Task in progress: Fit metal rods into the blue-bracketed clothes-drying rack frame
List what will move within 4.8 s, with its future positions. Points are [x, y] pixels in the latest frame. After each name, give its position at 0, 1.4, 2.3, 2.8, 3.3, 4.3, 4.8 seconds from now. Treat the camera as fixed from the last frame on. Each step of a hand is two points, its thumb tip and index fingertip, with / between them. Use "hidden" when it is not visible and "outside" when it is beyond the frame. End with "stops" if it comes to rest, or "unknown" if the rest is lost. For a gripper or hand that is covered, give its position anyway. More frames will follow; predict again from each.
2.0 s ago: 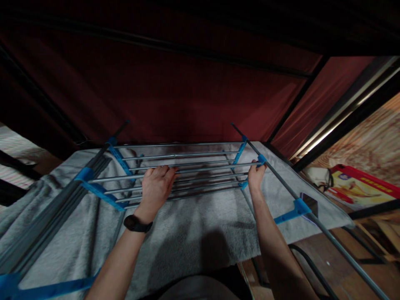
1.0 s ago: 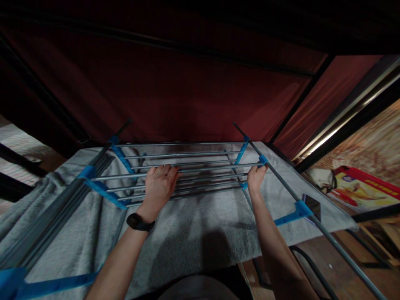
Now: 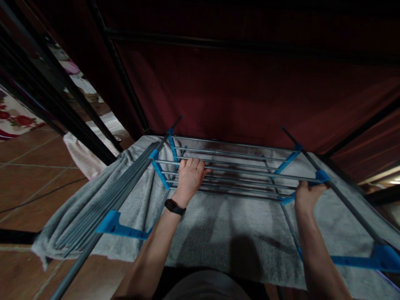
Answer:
drying rack frame with blue brackets: [224, 179] [225, 178] [223, 178] [226, 180] [228, 180] [222, 175] [218, 172]
left hand: [208, 169]/[203, 168] [159, 169]/[162, 169] unknown
right hand: [301, 180]/[317, 178] [304, 184]/[303, 185] [308, 184]/[317, 177] [305, 183]/[316, 178] unknown

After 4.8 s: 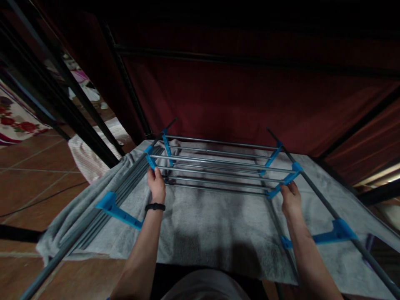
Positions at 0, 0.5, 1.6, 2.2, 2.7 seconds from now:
left hand: [156, 167]/[157, 168] [165, 167]/[166, 169] [164, 167]/[164, 168] [161, 163]/[154, 156] [163, 167]/[154, 155]

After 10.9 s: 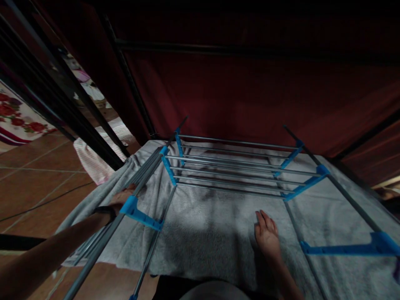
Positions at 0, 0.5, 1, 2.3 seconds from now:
grey metal rod: hidden hidden [121, 156] [235, 200]

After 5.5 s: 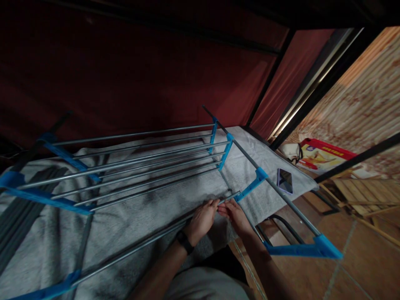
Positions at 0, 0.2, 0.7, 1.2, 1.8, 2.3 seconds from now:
right hand: [225, 200]/[224, 203] [233, 204]/[233, 206] [238, 201]/[237, 199] stops

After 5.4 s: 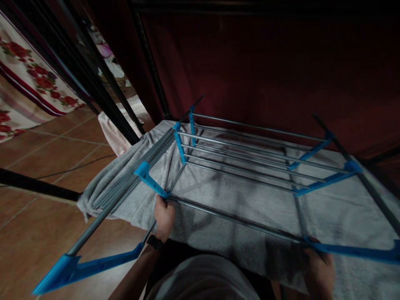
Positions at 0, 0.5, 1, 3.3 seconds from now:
drying rack frame with blue brackets: [241, 165] [242, 161] [241, 159] [244, 157]
grey metal rod: [228, 217] [230, 216] [228, 214] [234, 206]
left hand: [169, 202]/[168, 194] [171, 190]/[170, 187] [171, 187]/[172, 189] [176, 192]/[175, 183]
right hand: [307, 247]/[310, 240] [313, 239]/[309, 236] [318, 234]/[310, 231] [305, 229]/[308, 228]

